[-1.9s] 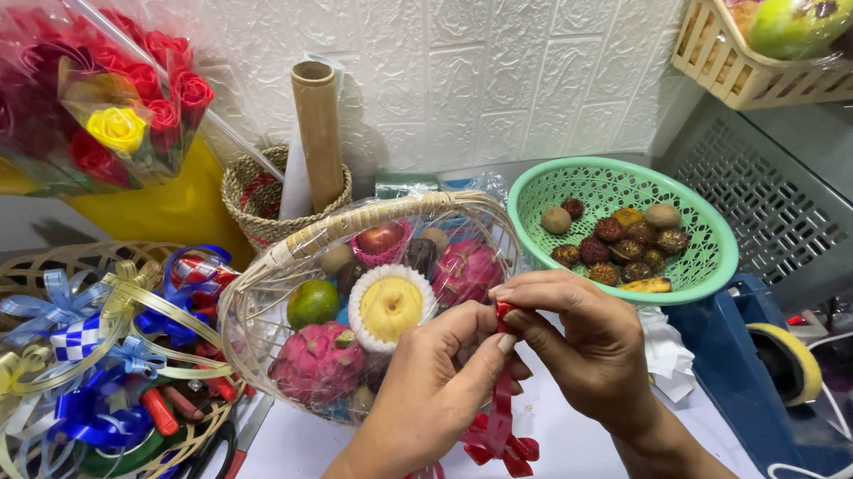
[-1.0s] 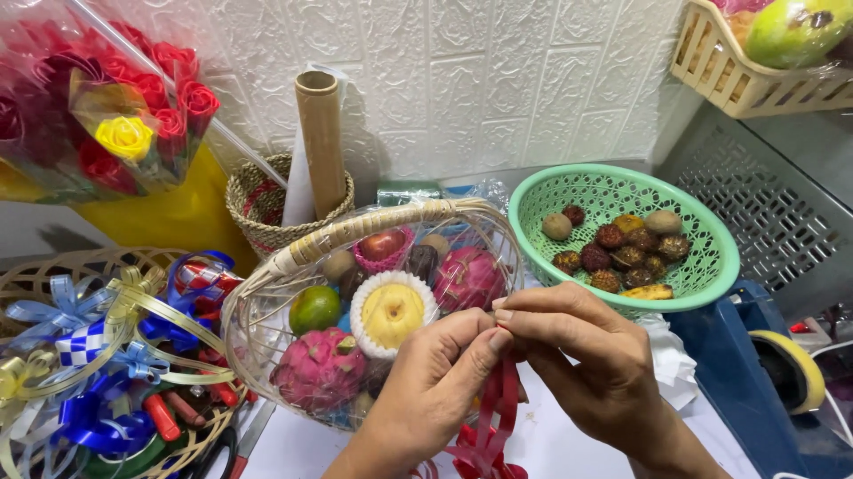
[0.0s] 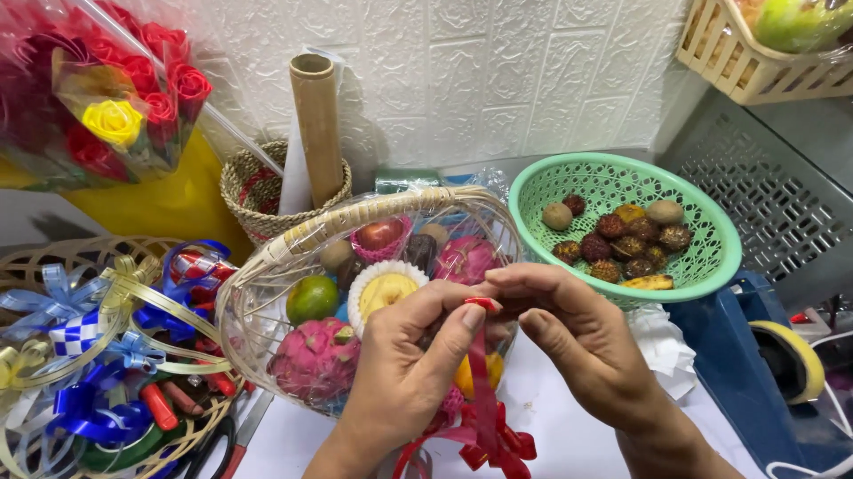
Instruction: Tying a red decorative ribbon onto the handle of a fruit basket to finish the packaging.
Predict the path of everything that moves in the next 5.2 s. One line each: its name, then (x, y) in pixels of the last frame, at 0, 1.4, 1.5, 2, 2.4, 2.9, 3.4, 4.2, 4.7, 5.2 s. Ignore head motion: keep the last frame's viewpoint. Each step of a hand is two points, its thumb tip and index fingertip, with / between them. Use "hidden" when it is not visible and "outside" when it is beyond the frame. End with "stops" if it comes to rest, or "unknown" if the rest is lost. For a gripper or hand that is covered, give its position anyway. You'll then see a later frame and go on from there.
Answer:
red ribbon bow: (490, 436) (504, 399) (505, 396) (497, 399) (494, 407) (491, 398) (492, 400) (494, 392) (503, 394) (500, 414)
left hand: (476, 312)/(498, 303) (495, 315)/(502, 256) (491, 316)/(482, 251) (511, 323)/(514, 313) (521, 335)/(519, 300) (506, 321)/(512, 302) (493, 323)/(505, 328) (488, 317)/(498, 328) (515, 341)/(513, 313) (497, 326)/(509, 304)
right hand: (527, 317)/(495, 278) (516, 307)/(503, 310) (517, 304)/(502, 304) (523, 303)/(514, 299) (528, 293)/(517, 284) (510, 304)/(509, 287) (509, 315)/(501, 300) (512, 333)/(495, 294) (518, 315)/(505, 297) (512, 311)/(504, 293)

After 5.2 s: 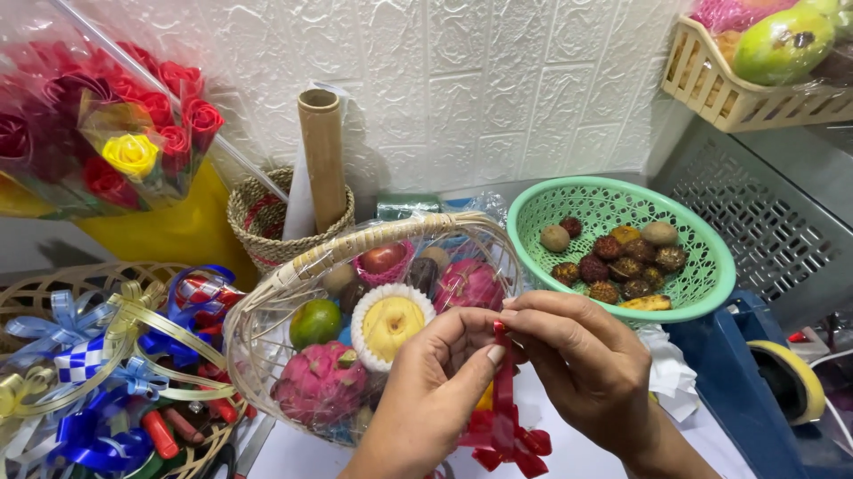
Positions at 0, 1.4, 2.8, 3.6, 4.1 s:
red ribbon bow: (507, 438) (508, 401) (515, 386) (524, 387) (510, 386)
left hand: (501, 349)/(513, 326) (494, 333)/(519, 306) (518, 350)/(519, 338) (520, 349)/(526, 337) (494, 330)/(509, 340)
right hand: (516, 333)/(508, 316) (532, 315)/(499, 325) (524, 314)/(526, 295) (515, 326)/(516, 312) (507, 340)/(497, 323)

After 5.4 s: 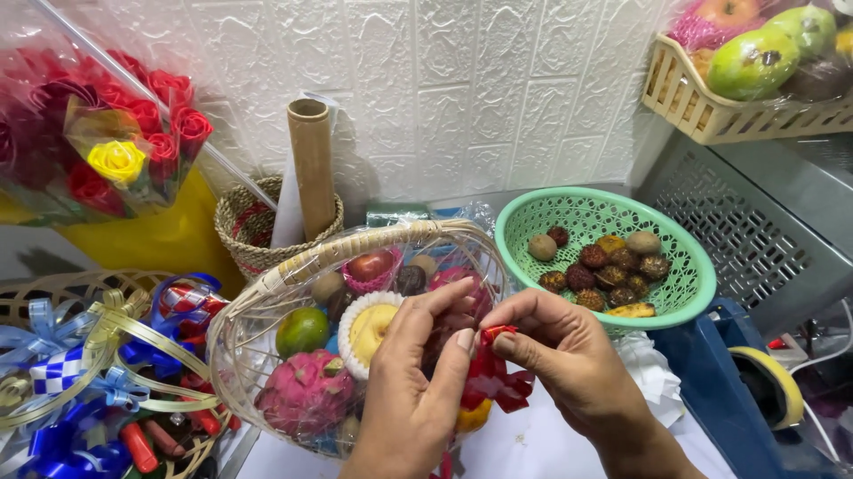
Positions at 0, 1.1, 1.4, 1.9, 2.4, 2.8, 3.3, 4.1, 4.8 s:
red ribbon bow: (493, 378) (517, 385) (501, 355) (485, 337) (472, 309) (478, 307) (477, 304) (337, 251) (482, 308)
left hand: (466, 333)/(474, 282) (503, 359)/(524, 336) (498, 359)/(505, 314) (483, 354)/(489, 300) (462, 332)/(496, 295) (531, 382)/(511, 291) (477, 336)/(452, 268) (326, 307)/(297, 261) (461, 359)/(449, 273)
right hand: (498, 338)/(489, 328) (521, 330)/(514, 326) (526, 328)/(523, 309) (593, 332)/(546, 298) (535, 296)/(494, 280) (520, 306)/(506, 277) (511, 308)/(504, 293) (531, 295)/(504, 272) (584, 331)/(512, 266)

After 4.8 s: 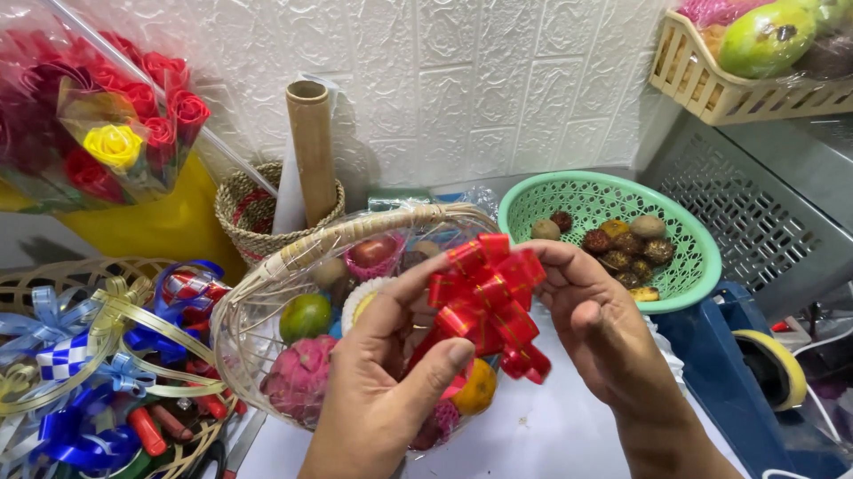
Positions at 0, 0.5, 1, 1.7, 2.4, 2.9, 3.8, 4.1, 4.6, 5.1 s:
red ribbon bow: (486, 293) (561, 265) (501, 321) (349, 257) (284, 248) (446, 291) (390, 273) (373, 266) (359, 266) (327, 255)
left hand: (465, 345)/(452, 258) (462, 337)/(467, 264) (483, 346)/(475, 288) (332, 301)/(290, 263) (271, 299)/(230, 259) (413, 315)/(402, 258) (421, 312)/(356, 235) (400, 302)/(349, 229) (380, 314)/(324, 234) (363, 293)/(291, 232)
right hand: (591, 315)/(517, 250) (587, 259)/(564, 221) (524, 325)/(508, 260) (545, 293)/(531, 270) (628, 239)/(612, 230) (506, 342)/(492, 328) (527, 308)/(516, 294) (552, 286)/(545, 268) (564, 260)/(553, 247) (617, 229)/(611, 216)

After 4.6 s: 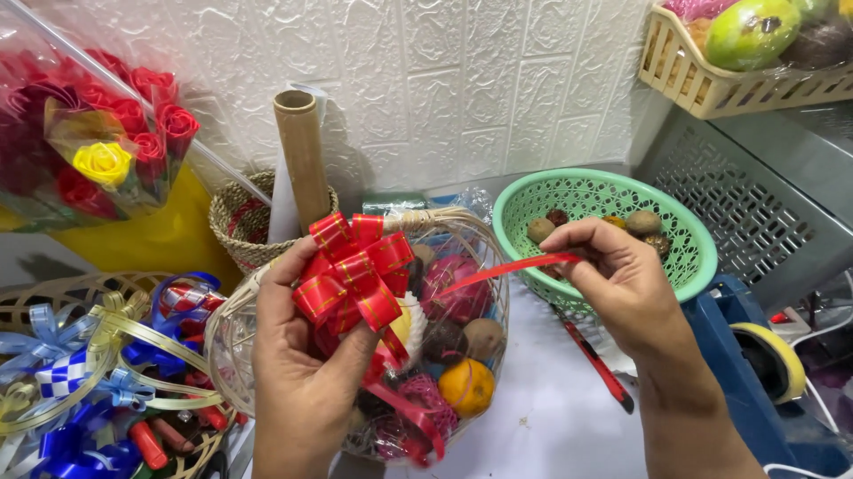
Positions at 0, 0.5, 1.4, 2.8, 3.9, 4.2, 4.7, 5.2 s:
red ribbon bow: (353, 273) (321, 263) (409, 280) (376, 267) (455, 299) (513, 361) (482, 393) (500, 385)
left hand: (374, 321)/(316, 243) (356, 300)/(283, 242) (452, 324)/(372, 249) (381, 317)/(307, 239) (451, 337)/(416, 248) (466, 353)/(465, 288) (453, 343)/(475, 307) (464, 351)/(487, 330)
right hand: (559, 259)/(548, 246) (611, 226)/(605, 213) (459, 379)/(456, 286) (523, 425)/(502, 385) (580, 444)/(556, 455) (566, 377)/(539, 392) (540, 352)/(502, 341) (604, 364)/(567, 357)

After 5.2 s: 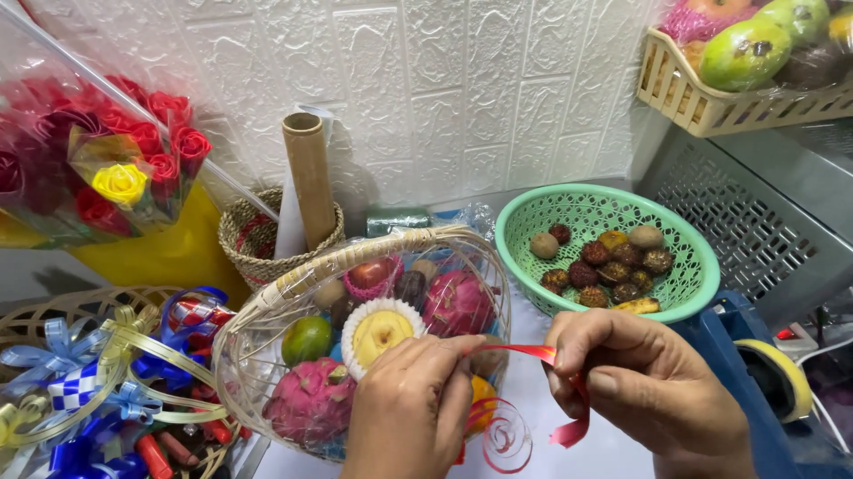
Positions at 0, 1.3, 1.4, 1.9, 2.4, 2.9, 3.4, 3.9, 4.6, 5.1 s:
red ribbon bow: (500, 399) (513, 425) (515, 435) (501, 461) (506, 463) (506, 462) (515, 461) (510, 459) (498, 458) (495, 464)
left hand: (465, 365)/(488, 344) (483, 364)/(489, 357) (479, 365)/(481, 360) (488, 370)/(492, 375) (511, 380)/(499, 398) (511, 375)/(517, 392) (534, 404)/(531, 382) (518, 373)/(525, 362) (491, 362)/(521, 363) (495, 368)/(519, 362)
right hand: (599, 378)/(565, 372) (494, 369)/(480, 359) (494, 369)/(477, 354) (511, 386)/(493, 361) (506, 372)/(496, 355) (512, 372)/(502, 355) (520, 366)/(513, 359) (516, 357)/(512, 343) (507, 369)/(485, 352) (511, 369)/(492, 349)

